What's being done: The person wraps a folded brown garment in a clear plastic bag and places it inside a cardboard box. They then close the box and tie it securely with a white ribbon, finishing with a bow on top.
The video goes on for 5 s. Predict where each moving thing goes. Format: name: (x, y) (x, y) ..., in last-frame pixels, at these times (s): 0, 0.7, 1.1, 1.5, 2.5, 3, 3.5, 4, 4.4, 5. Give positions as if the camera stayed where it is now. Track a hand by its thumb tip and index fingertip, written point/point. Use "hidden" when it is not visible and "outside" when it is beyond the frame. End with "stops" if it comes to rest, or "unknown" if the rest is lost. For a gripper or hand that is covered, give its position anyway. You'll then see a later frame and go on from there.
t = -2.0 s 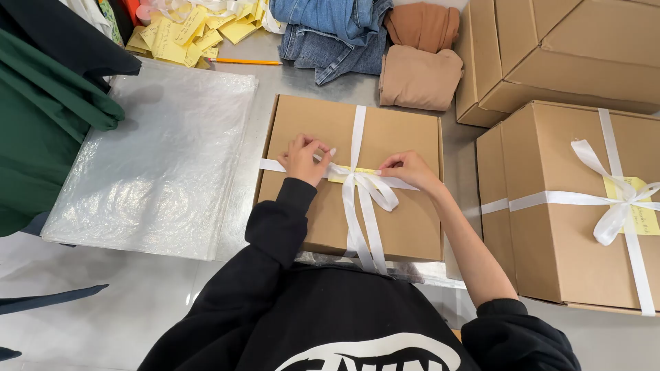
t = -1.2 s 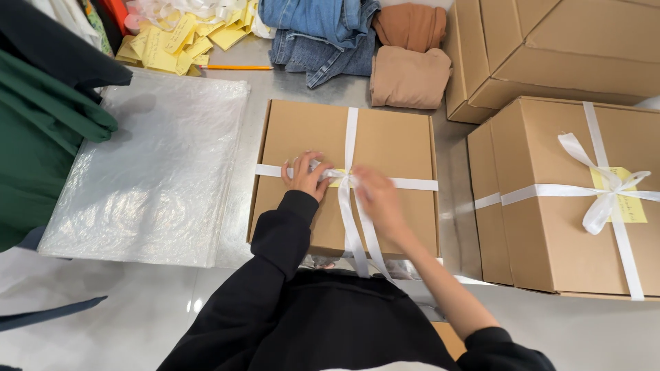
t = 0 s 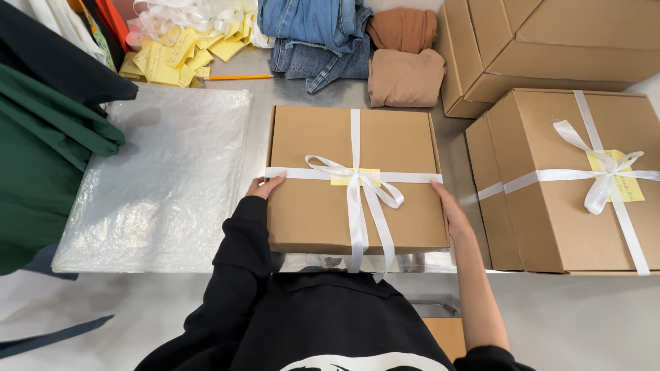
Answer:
cardboard box with white ribbon bow: (356, 179) (376, 177) (502, 180) (586, 194) (595, 158) (582, 155) (574, 155) (553, 166) stops
clear plastic zip bag: (160, 180) (160, 180) (160, 180) (160, 180) (160, 180) (160, 180) (160, 180) (160, 180) (160, 180) (183, 182)
left hand: (289, 177)/(266, 179) (280, 132)/(285, 131) (375, 114)/(382, 129) (502, 101)/(473, 106) (607, 176)/(537, 146) (601, 175)/(539, 149) (598, 174)/(537, 146) (445, 150)/(426, 136) (234, 151)/(226, 155) (210, 183)/(204, 184)
right hand: (427, 177)/(426, 181) (476, 215)/(461, 215) (652, 293)/(618, 277) outside outside outside outside (526, 152)/(512, 147) (365, 118)/(351, 117) (224, 167)/(222, 152)

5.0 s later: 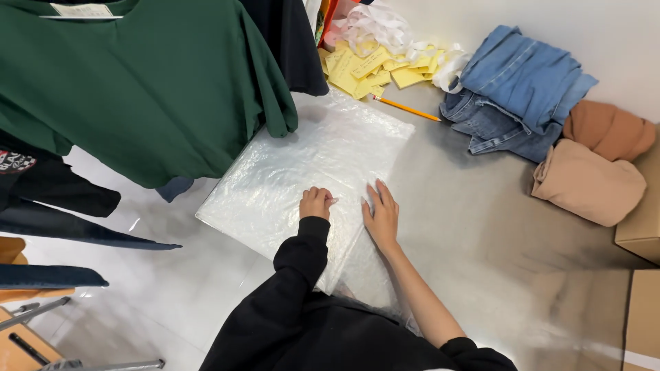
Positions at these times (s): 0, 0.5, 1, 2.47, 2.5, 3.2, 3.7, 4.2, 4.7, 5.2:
clear plastic zip bag: (307, 185) (307, 187) (309, 190) (330, 215) (329, 216) (333, 215) (333, 219) (331, 218) (342, 223) (342, 225)
left hand: (333, 200)/(329, 199) (338, 204)/(327, 196) (333, 195)/(324, 195) (472, 308)/(465, 270) (468, 308)/(464, 270) (461, 238)/(461, 235) (453, 239)/(454, 242) (425, 224)/(426, 229) (346, 190)/(353, 195) (458, 246)/(459, 256)
right hand: (364, 202)/(368, 187) (377, 199)/(381, 186) (393, 193)/(389, 190) (473, 235)/(460, 224) (472, 237)/(460, 226) (475, 244)/(471, 237) (464, 242)/(468, 246) (443, 237)/(450, 238) (510, 238)/(514, 237) (485, 237)/(458, 240)

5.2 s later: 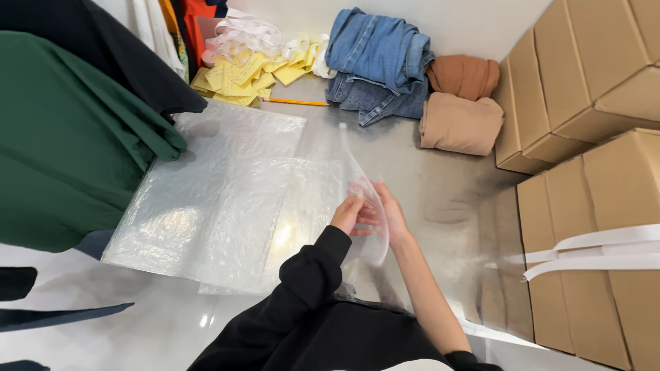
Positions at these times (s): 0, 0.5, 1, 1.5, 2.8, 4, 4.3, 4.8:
clear plastic zip bag: (289, 222) (293, 226) (304, 208) (310, 197) (310, 201) (324, 189) (361, 167) (379, 167)
folded tan garment: (461, 124) (461, 124) (461, 124) (461, 124) (442, 183) (350, 187) (398, 168) (413, 186)
left hand: (364, 196)/(369, 206) (356, 193)/(352, 206) (322, 173)/(325, 181) (347, 162)/(345, 167) (382, 202)/(374, 202) (410, 206)/(401, 208) (369, 181)/(365, 179) (322, 161)/(327, 164)
right hand: (374, 178)/(357, 189) (362, 200)/(357, 200) (402, 185)/(405, 171) (447, 144)/(439, 165) (423, 203)/(446, 187) (373, 204)/(375, 201) (403, 180)/(391, 181) (412, 197)/(401, 199)

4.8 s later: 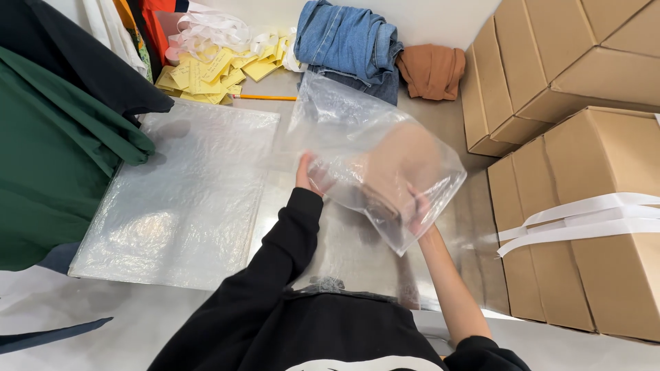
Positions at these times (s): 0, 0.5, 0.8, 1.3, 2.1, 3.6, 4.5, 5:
clear plastic zip bag: (366, 155) (392, 134) (414, 145) (389, 169) (378, 176) (374, 178) (350, 185) (351, 180)
folded tan garment: (400, 170) (413, 164) (414, 166) (376, 174) (380, 157) (371, 149) stops
left hand: (310, 152)/(315, 155) (360, 140)/(354, 100) (323, 119)/(310, 127) (354, 186)/(335, 193) (327, 185)/(312, 192) (312, 173)/(320, 179) (410, 222)/(404, 242) (405, 231)/(405, 243)
right hand: (399, 181)/(389, 184) (417, 190)/(403, 187) (410, 189)/(404, 188) (373, 175)/(368, 176) (391, 169)/(392, 180) (433, 243)/(431, 248) (410, 225)/(406, 237) (400, 234)/(397, 238)

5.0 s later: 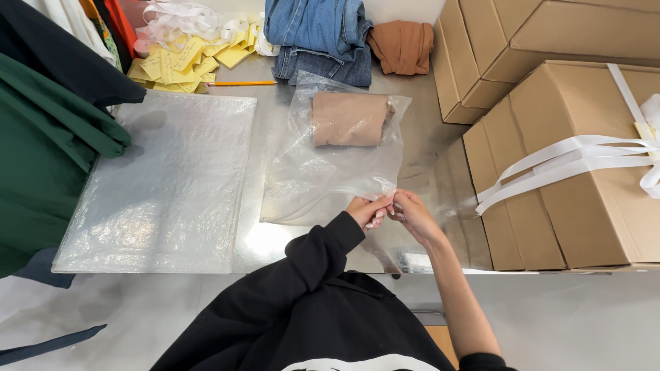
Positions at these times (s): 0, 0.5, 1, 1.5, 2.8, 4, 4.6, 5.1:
clear plastic zip bag: (335, 153) (336, 152) (338, 151) (343, 134) (348, 135) (339, 164) (339, 169) (346, 143)
left hand: (392, 196)/(392, 209) (386, 182)/(388, 198) (380, 180)/(382, 194) (354, 161)/(353, 176) (278, 158)/(273, 169) (279, 169)/(277, 173) (283, 161)/(281, 161) (278, 106)/(276, 109)
right hand: (387, 201)/(384, 204) (388, 187)/(385, 199) (384, 187)/(389, 196) (425, 172)/(429, 188) (420, 173)/(429, 192) (395, 174)/(398, 175) (395, 161)/(397, 162) (424, 121)/(426, 122)

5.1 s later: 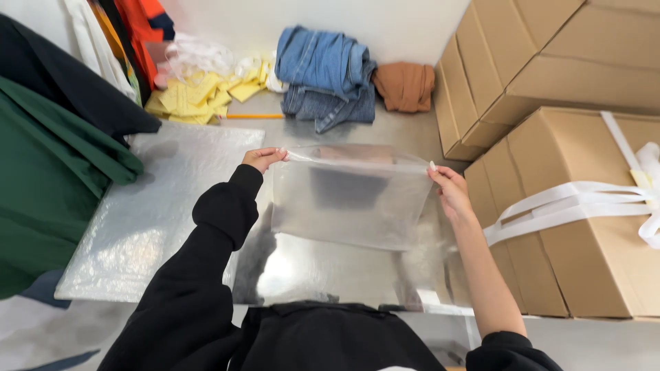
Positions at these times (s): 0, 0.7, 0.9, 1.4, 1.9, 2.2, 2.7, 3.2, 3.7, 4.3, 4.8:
clear plastic zip bag: (353, 185) (365, 127) (353, 166) (353, 180) (359, 198) (361, 205) (357, 200) (359, 193) (360, 191) (359, 191) (355, 199)
folded tan garment: (356, 160) (362, 127) (351, 158) (355, 170) (358, 190) (359, 198) stops
left hand: (288, 149)/(286, 152) (290, 108)/(291, 110) (279, 174)/(279, 176) (297, 174)/(289, 179) (302, 193)/(303, 201) (308, 204)/(303, 208) (309, 179)/(299, 172) (363, 177)/(360, 165) (361, 179)/(358, 164) (344, 177)/(326, 163) (324, 182)/(311, 171)
right hand: (429, 167)/(432, 167) (448, 131)/(451, 135) (424, 190)/(428, 189) (412, 196)/(408, 201) (418, 209)/(417, 215) (420, 212)/(418, 214) (418, 192)/(426, 183) (365, 176)/(367, 163) (365, 178)/(367, 164) (381, 181)/(383, 166) (400, 192)/(410, 181)

